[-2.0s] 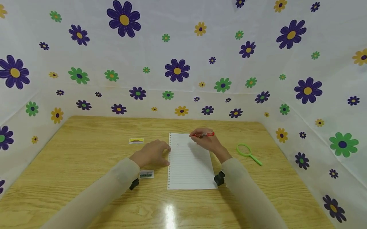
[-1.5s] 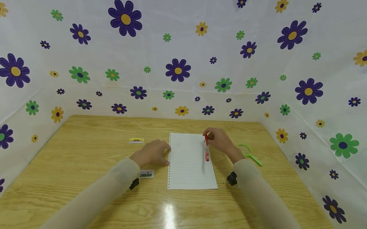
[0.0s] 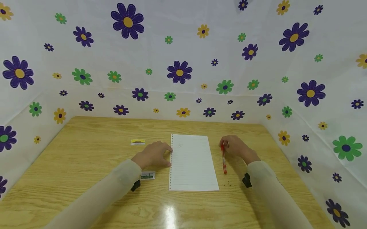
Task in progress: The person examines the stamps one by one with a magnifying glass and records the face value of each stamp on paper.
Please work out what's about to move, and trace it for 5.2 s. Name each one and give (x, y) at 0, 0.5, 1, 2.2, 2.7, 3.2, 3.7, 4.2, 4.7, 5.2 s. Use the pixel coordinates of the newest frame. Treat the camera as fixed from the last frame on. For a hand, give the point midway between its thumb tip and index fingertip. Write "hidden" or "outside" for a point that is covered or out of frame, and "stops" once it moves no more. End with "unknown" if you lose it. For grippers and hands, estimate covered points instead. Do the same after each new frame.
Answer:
left hand: (173, 157) (173, 157) (173, 157) (167, 151) (152, 164) (150, 173) stops
right hand: (223, 145) (224, 146) (225, 146) (229, 140) (237, 145) (244, 149) (246, 152) (250, 154) (252, 156) (252, 157)

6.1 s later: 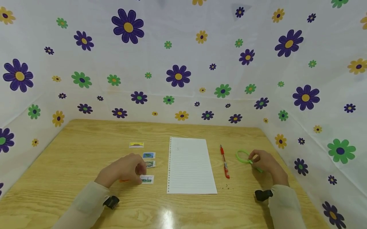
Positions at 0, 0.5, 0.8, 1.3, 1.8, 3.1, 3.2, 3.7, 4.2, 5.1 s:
green magnifying glass: (249, 160) (237, 157) (221, 155) (204, 157) (190, 161) (169, 170) (169, 171) (165, 176) stops
right hand: (250, 161) (239, 156) (226, 153) (208, 157) (195, 161) (175, 169) (174, 170) (170, 174) (168, 175) (167, 176)

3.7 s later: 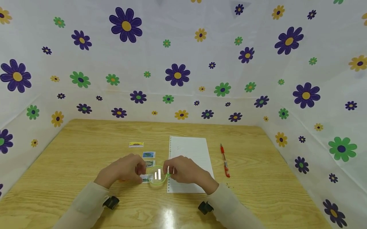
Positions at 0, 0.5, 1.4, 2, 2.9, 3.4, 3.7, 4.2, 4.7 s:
green magnifying glass: (165, 176) (163, 177) (163, 178) (165, 177) (207, 155) (220, 152) (226, 152) (234, 153) (240, 154)
right hand: (170, 173) (168, 175) (167, 175) (171, 174) (212, 155) (222, 153) (229, 152) (236, 154) (241, 154)

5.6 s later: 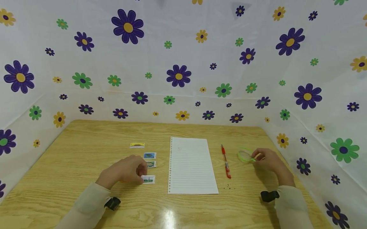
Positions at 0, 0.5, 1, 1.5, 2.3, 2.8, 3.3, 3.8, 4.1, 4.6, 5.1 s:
red pen: (226, 162) (226, 162) (226, 162) (226, 162) (226, 162) (226, 162) (226, 162) (227, 163) (224, 162) (221, 154) (222, 138)
green magnifying glass: (251, 159) (254, 160) (255, 161) (255, 161) (260, 164) stops
left hand: (147, 178) (147, 178) (147, 177) (147, 178) (148, 175) (158, 166) (175, 163) stops
right hand: (253, 159) (256, 160) (257, 161) (258, 158) (251, 152) (245, 153) (228, 152) (223, 153) (223, 152) (222, 149) (218, 144)

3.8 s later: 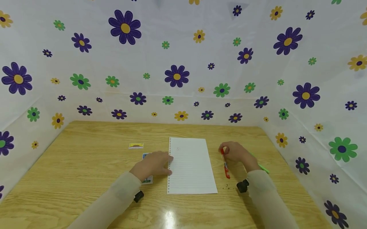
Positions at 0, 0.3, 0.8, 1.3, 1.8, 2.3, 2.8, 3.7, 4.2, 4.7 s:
red pen: (225, 163) (222, 162) (219, 154) (220, 138) (214, 135) (211, 137) (207, 139) (200, 138) stops
right hand: (222, 153) (222, 152) (221, 149) (216, 144) (208, 145) (203, 145) (196, 145) (188, 144) stops

